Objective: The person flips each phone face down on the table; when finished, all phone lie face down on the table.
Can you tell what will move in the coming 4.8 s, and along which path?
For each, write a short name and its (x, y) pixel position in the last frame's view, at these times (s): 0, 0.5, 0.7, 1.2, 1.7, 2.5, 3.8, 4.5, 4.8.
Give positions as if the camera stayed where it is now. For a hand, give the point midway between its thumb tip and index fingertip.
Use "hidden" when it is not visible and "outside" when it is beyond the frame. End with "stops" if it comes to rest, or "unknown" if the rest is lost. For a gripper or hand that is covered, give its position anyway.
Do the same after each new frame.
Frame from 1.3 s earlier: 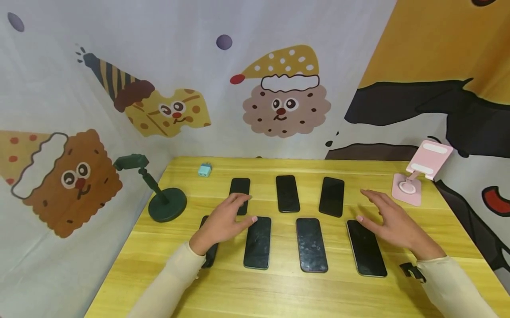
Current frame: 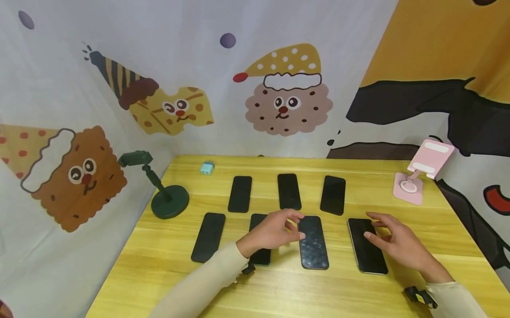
left hand: (306, 227) (335, 233) (345, 233) (357, 241) (356, 239) (365, 237) (359, 235) stops
right hand: (368, 223) (371, 231) (372, 235) (373, 238) (375, 236) (365, 229) (380, 228) (378, 229) (377, 233)

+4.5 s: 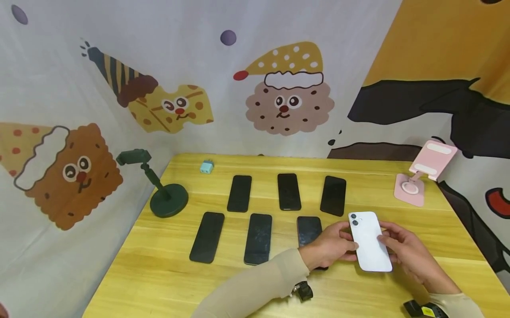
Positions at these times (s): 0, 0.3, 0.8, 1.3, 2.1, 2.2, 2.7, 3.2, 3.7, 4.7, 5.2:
pink smartphone: (310, 237) (310, 237) (310, 237) (310, 237) (310, 237) (310, 237) (310, 237) (318, 248) (317, 241) stops
left hand: (361, 237) (361, 238) (358, 238) (358, 241) (342, 230) (337, 230) (306, 228) (299, 235) (297, 231) (311, 229) (319, 235)
right hand: (378, 231) (377, 235) (377, 236) (374, 234) (357, 228) (352, 228) (332, 226) (324, 233) (324, 230) (317, 228) (318, 229)

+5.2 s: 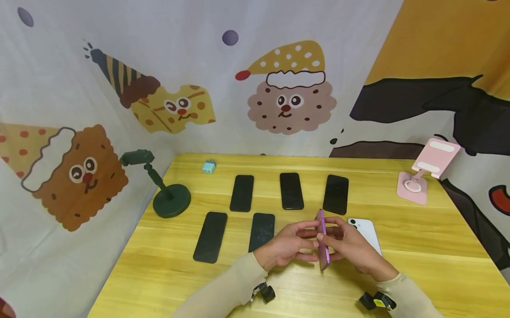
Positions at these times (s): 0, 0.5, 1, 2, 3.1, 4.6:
left hand: (322, 234) (314, 234) (313, 235) (306, 235) (305, 238) (260, 229)
right hand: (321, 228) (328, 227) (328, 226) (325, 230) (325, 235) (278, 223)

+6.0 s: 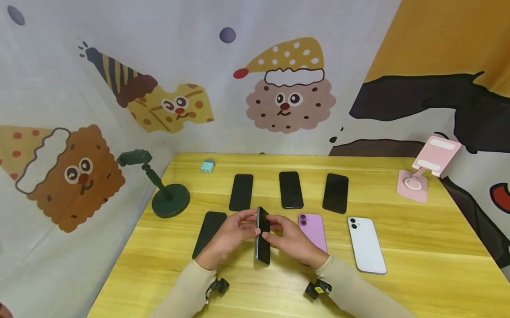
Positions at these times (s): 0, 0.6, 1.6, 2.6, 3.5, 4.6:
left hand: (261, 220) (271, 221) (265, 226) (259, 227) (261, 229) (226, 222)
right hand: (266, 225) (268, 222) (277, 221) (276, 227) (280, 228) (249, 219)

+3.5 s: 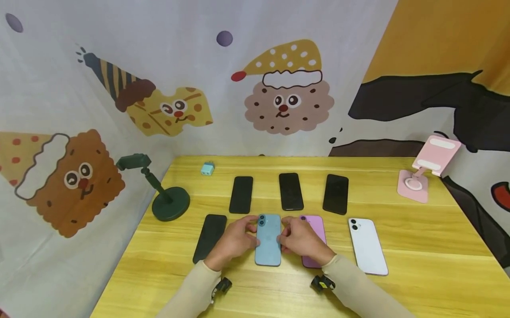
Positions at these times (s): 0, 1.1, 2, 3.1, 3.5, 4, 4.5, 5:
black smartphone: (210, 237) (210, 237) (210, 237) (210, 236) (215, 236) (222, 237) (222, 237) (219, 234)
left hand: (261, 231) (226, 224) (205, 223) (205, 223) (215, 222) (223, 223) (223, 228) (217, 223)
right hand: (280, 230) (249, 221) (229, 226) (221, 230) (222, 228) (224, 225) stops

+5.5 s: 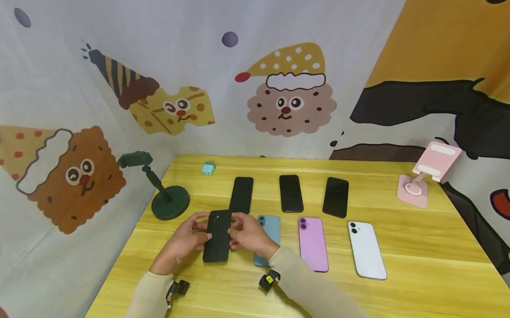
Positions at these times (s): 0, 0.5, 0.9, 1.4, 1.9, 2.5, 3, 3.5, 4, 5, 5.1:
left hand: (211, 225) (208, 227) (208, 229) (209, 227) (217, 214) (229, 192) (234, 186) (232, 185) (238, 184) (245, 187) (244, 187)
right hand: (229, 223) (227, 227) (227, 228) (227, 227) (231, 218) (245, 195) (251, 187) (252, 186) (247, 187) (254, 186) (254, 185)

